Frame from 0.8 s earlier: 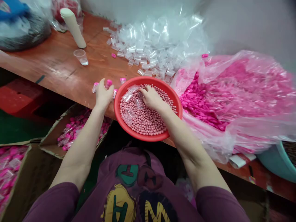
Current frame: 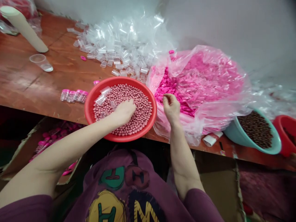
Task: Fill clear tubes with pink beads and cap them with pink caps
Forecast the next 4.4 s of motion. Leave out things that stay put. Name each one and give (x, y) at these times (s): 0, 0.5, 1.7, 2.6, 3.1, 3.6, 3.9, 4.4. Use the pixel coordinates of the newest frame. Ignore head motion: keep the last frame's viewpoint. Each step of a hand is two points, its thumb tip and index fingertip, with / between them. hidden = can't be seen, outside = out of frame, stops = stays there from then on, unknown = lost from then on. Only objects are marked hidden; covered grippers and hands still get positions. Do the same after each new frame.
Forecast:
clear plastic tube: (133, 105) (132, 105) (128, 107) (127, 111) (117, 105) (124, 105) (126, 107) (128, 111)
pink flip-top cap: hidden hidden (136, 96) (125, 105) (130, 104) (129, 93) (127, 100) (129, 105)
left hand: (130, 108)/(132, 110) (137, 111)/(135, 109) (128, 109)/(131, 104) (128, 114)/(128, 110) (118, 111)/(117, 105) (126, 106)/(126, 105) (129, 107)/(129, 107) (131, 109)/(130, 113)
right hand: (162, 98)/(161, 95) (164, 101)/(165, 99) (139, 101)/(139, 101) (130, 106)/(127, 103) (134, 105)/(131, 103) (126, 100)/(130, 98) (129, 103)/(128, 102) (132, 111)/(129, 110)

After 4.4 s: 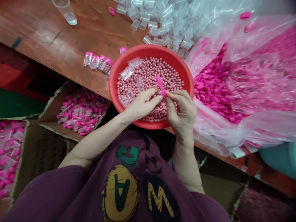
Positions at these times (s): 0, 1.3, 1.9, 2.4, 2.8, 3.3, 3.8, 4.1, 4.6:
clear plastic tube: (159, 97) (162, 97) (141, 69) (105, 64) stops
pink flip-top cap: (162, 89) (166, 90) (144, 61) (111, 63) stops
clear plastic tube: (140, 84) (140, 84) (143, 83) (146, 82) (155, 87) (179, 95) (168, 96) (164, 100) (159, 100)
pink flip-top cap: hidden hidden hidden hidden hidden hidden hidden (167, 88) (174, 92)
left hand: (164, 95)/(163, 100) (166, 94)/(166, 97) (139, 64)/(141, 60) (155, 87)/(155, 84) (153, 89)/(154, 91) (174, 98)/(178, 99) (165, 99)/(167, 90) (163, 100)/(166, 96) (159, 98)/(161, 97)
right hand: (166, 98)/(162, 96) (156, 101)/(168, 81) (142, 89)/(148, 65) (148, 85)/(148, 80) (185, 93)/(182, 89) (201, 96)/(202, 94) unknown

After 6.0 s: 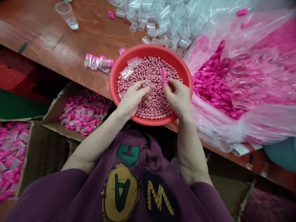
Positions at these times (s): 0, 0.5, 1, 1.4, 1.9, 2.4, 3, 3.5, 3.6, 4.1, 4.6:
clear plastic tube: (148, 87) (152, 91) (155, 92) (152, 91) (160, 106) (158, 99) (160, 97) (130, 88) (124, 86) (97, 78) (97, 78)
pink flip-top cap: (164, 77) (153, 82) (156, 85) (154, 83) (168, 100) (167, 89) (166, 89) (129, 84) (122, 83) (90, 78) (90, 78)
clear plastic tube: hidden hidden hidden hidden (129, 93) (129, 93) (129, 93) (129, 93) (130, 94) (143, 93) (160, 90)
left hand: (150, 87)/(152, 84) (157, 92)/(158, 88) (157, 92)/(158, 88) (158, 91)/(158, 90) (173, 102)/(167, 103) (168, 89)/(163, 93) (172, 86)/(162, 97) unknown
right hand: (161, 85)/(159, 84) (156, 86)/(156, 83) (162, 86)/(159, 85) (159, 89)/(154, 87) (177, 84)/(156, 89) (153, 105)/(171, 77) (151, 100)/(164, 82) (136, 97)/(135, 88) (133, 97)/(131, 92) (144, 94)/(141, 93) (160, 93)/(154, 99)

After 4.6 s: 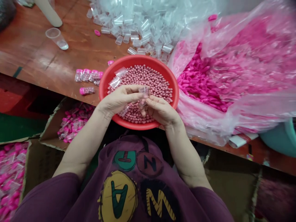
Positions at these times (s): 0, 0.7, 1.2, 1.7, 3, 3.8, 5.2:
clear plastic tube: (143, 96) (160, 97) (150, 99) (142, 103) (142, 108) (135, 101) (137, 99)
pink flip-top cap: hidden hidden hidden (158, 99) (145, 99) (144, 100) (140, 93)
left hand: (150, 94)/(148, 94) (156, 101)/(156, 103) (150, 92)/(156, 91) (140, 90)/(149, 94) unknown
right hand: (144, 98)/(141, 105) (195, 96)/(194, 95) (191, 97)/(195, 94) (160, 96)/(158, 91) (142, 113)/(145, 105) (148, 103)/(154, 104) (142, 96)/(140, 89)

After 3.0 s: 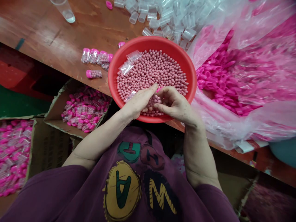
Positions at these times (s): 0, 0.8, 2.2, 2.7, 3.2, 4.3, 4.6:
clear plastic tube: (155, 100) (148, 91) (152, 90) (153, 88) (152, 90) (153, 95) (150, 92)
pink flip-top cap: (159, 90) (158, 92) (155, 83) (154, 78) (153, 80) (160, 83) (154, 80)
right hand: (153, 105)/(157, 97) (163, 94)/(168, 97) (156, 86)/(155, 77) (162, 83)/(160, 81) (161, 84)/(155, 81) (162, 91)/(163, 76) (139, 99)/(153, 74)

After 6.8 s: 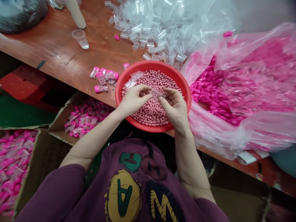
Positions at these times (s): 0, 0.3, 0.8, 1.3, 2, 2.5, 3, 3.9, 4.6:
clear plastic tube: (156, 94) (154, 101) (157, 95) (168, 100) (168, 95) (152, 95) (154, 95) (153, 98) (161, 104)
pink flip-top cap: hidden hidden hidden (206, 95) (212, 89) (164, 80) (157, 84) (153, 88) (165, 100)
left hand: (152, 96)/(154, 90) (150, 101)/(154, 101) (151, 96)/(150, 99) (163, 105)/(165, 103) (167, 101)/(167, 99) (152, 90)/(157, 88) (155, 91)/(157, 90) (160, 93)/(159, 94) (172, 102)/(165, 105)
right hand: (157, 98)/(159, 90) (154, 99)/(157, 95) (212, 99)/(208, 96) (202, 95)/(203, 92) (211, 94)/(211, 92) (170, 81)/(169, 80) (159, 91)/(159, 86) (160, 92)/(155, 88) unknown

